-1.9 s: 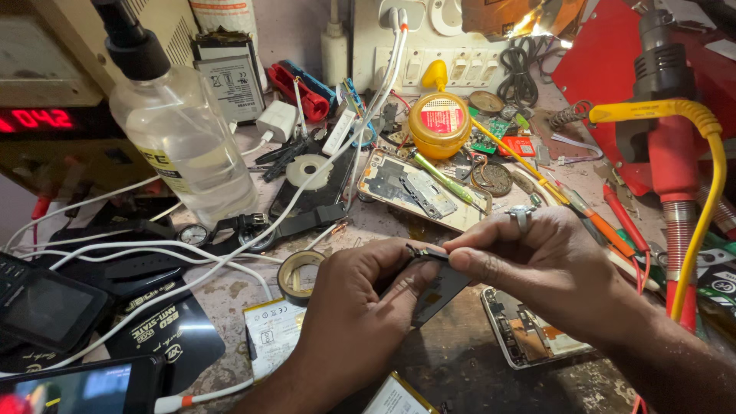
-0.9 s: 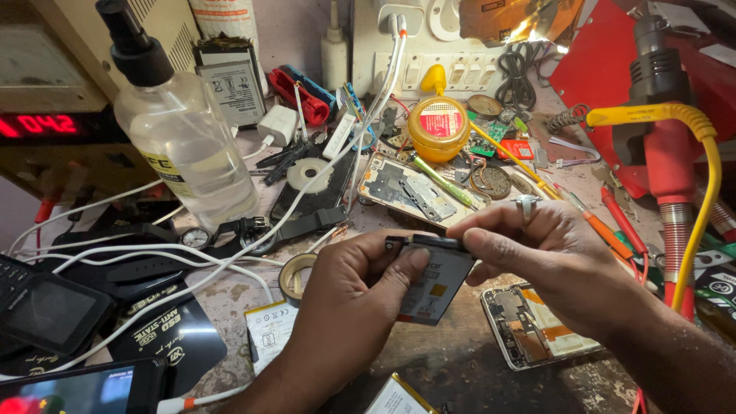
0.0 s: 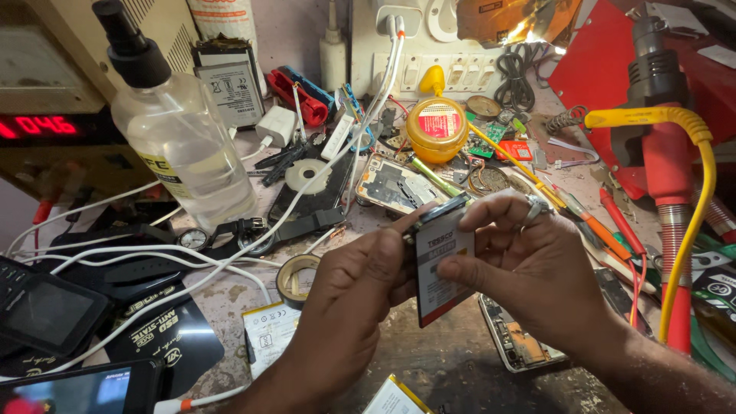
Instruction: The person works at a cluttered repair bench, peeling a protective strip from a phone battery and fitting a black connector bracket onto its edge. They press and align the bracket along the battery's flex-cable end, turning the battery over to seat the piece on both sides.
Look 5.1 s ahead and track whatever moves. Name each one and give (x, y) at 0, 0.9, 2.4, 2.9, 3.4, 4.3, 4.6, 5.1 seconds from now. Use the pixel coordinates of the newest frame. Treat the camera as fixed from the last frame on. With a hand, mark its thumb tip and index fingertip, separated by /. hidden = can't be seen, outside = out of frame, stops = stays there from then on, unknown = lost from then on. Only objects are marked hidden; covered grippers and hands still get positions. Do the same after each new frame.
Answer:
phone battery with black-taped end: (443, 262) (438, 265) (432, 275) (418, 281) (414, 273) (411, 269) (410, 267) (411, 277)
left hand: (385, 235)/(438, 218) (399, 236)/(434, 235) (425, 271)/(429, 230) (423, 265)/(425, 261) (434, 275)/(432, 261) (428, 273)/(425, 242) (423, 268)/(424, 244) (428, 273)/(428, 252)
right hand: (454, 268)/(464, 229) (445, 277)/(462, 239) (460, 255)/(468, 246) (450, 265)/(448, 257) (464, 259)/(454, 252) (457, 263)/(457, 254) (452, 268)/(452, 253) (450, 264)/(448, 260)

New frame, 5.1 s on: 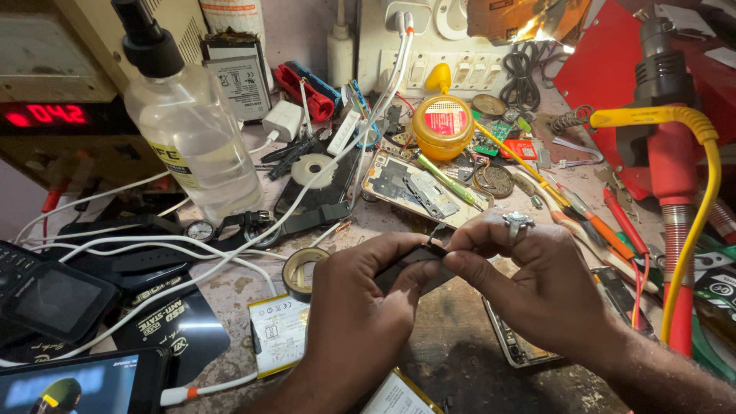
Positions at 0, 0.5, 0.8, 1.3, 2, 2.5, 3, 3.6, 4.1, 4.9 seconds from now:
phone battery with black-taped end: (414, 274) (411, 265) (410, 266) (406, 266) (411, 274) (409, 234) (409, 246) stops
left hand: (431, 269)/(432, 248) (430, 269)/(434, 246) (431, 268)/(440, 248) (438, 267)/(440, 248) (420, 258)/(419, 254) (420, 259)/(426, 259) (428, 278)/(430, 289) (435, 289)/(421, 307) (434, 291)/(419, 311) (441, 299)/(433, 302)
right hand: (453, 261)/(451, 257) (461, 258)/(461, 254) (458, 259)/(457, 259) (456, 256)/(452, 252) (450, 265)/(441, 255) (490, 226)/(454, 220) (485, 231)/(462, 193) (496, 209)/(453, 191) (490, 216)/(452, 202) (471, 253)/(488, 245)

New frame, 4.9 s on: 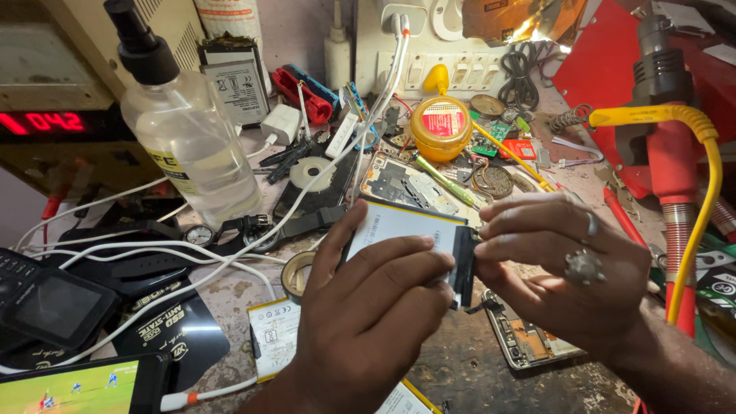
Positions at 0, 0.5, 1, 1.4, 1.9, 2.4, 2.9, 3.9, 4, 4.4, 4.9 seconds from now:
phone battery with black-taped end: (408, 250) (420, 263) (420, 260) (422, 261) (423, 260) (420, 258) (413, 259) (410, 261) (410, 263) (413, 266) (418, 266)
left hand: (441, 301)/(433, 304) (454, 315)/(443, 316) (459, 321)/(449, 320) (460, 321)/(454, 318) (461, 316)/(450, 316) (455, 309)/(446, 312) (447, 296)/(436, 312) (427, 269)/(426, 244) (428, 269)/(436, 240) (432, 272)/(438, 249) (430, 263)/(441, 241)
right hand: (470, 254)/(487, 246) (477, 271)/(490, 264) (484, 264)/(493, 258) (484, 269)/(496, 258) (488, 264)/(503, 257) (486, 273)/(491, 263) (480, 268)/(479, 260) (463, 280)/(474, 245) (462, 270)/(463, 246) (464, 270)/(464, 250) (471, 252)/(463, 236)

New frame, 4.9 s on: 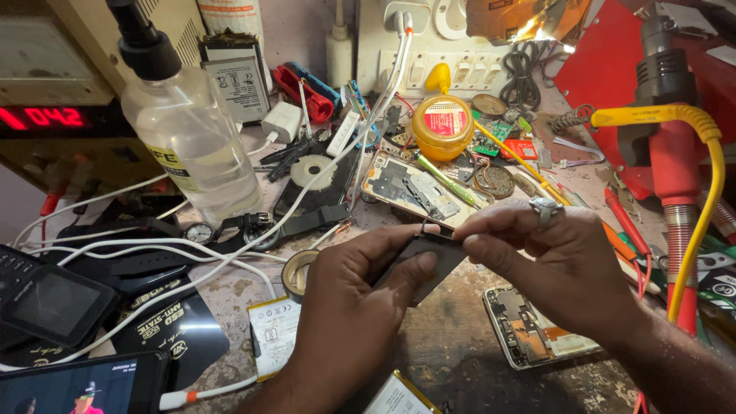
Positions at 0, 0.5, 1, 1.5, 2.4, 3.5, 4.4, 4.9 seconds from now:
phone battery with black-taped end: (419, 266) (414, 273) (416, 264) (408, 245) (418, 274) (418, 274) (410, 283) (407, 278)
left hand: (431, 263)/(442, 240) (437, 269)/(438, 251) (434, 272)/(432, 254) (434, 278)/(443, 265) (439, 266)/(435, 248) (426, 249)/(434, 236) (415, 241)/(413, 250) (413, 240)/(412, 248)
right hand: (472, 251)/(463, 236) (464, 267)/(464, 259) (465, 273)/(472, 257) (478, 254)/(455, 218) (468, 270)/(462, 250) (460, 270)/(446, 237) (442, 265)/(430, 254) (445, 264)/(435, 244)

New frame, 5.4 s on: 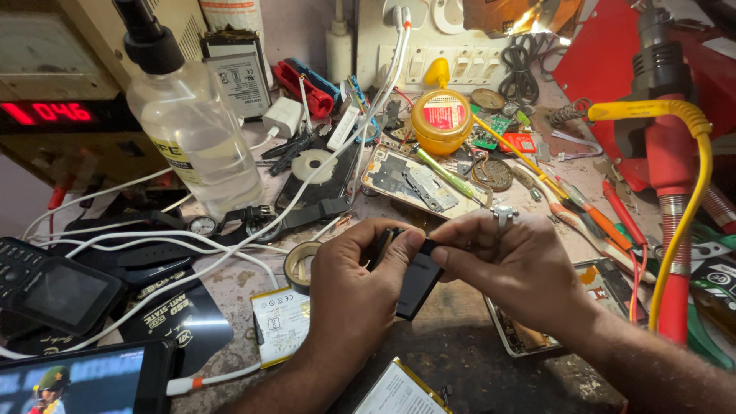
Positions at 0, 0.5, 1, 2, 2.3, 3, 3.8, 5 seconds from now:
phone battery with black-taped end: (408, 273) (410, 273) (408, 270) (413, 272) (416, 275) (423, 261) (411, 265) (411, 271)
left hand: (415, 236)/(416, 243) (431, 242)/(429, 235) (415, 234)/(416, 234) (422, 237)/(419, 242) (427, 237)/(427, 248) (427, 246)/(429, 237) (421, 230)/(423, 232) (422, 233)/(422, 243)
right hand: (442, 258)/(432, 243) (444, 259)/(434, 248) (447, 259)/(439, 239) (440, 252)/(431, 244) (445, 251)/(441, 241) (459, 247)/(449, 221) (488, 223)/(462, 213) (462, 237)/(448, 241)

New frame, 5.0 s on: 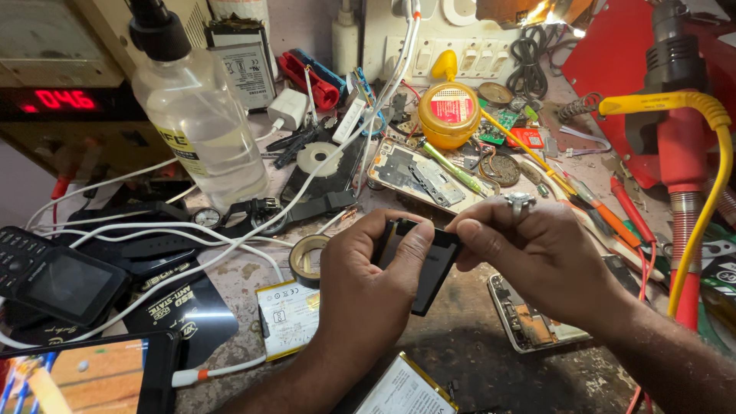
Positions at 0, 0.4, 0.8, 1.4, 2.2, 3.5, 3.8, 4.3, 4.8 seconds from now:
phone battery with black-taped end: (416, 266) (416, 265) (425, 265) (420, 262) (375, 221) (424, 296) (424, 308) stops
roll of black tape: (314, 260) (314, 260) (314, 260) (314, 260) (314, 260) (314, 260) (317, 258) (401, 218) (429, 233)
left hand: (427, 228)/(427, 238) (430, 227)/(430, 236) (436, 230)/(432, 245) (432, 235)/(425, 245) (343, 159)/(354, 172) (348, 196)/(345, 191) (349, 238)/(333, 206) (389, 262)/(388, 235) (430, 271)/(424, 250)
right hand: (467, 233)/(453, 236) (460, 240)/(453, 241) (460, 244)/(452, 243) (447, 252)/(443, 254) (515, 167)/(490, 160) (445, 281)/(443, 261) (450, 227)/(446, 211) (442, 246)/(426, 205) (469, 242)/(463, 221)

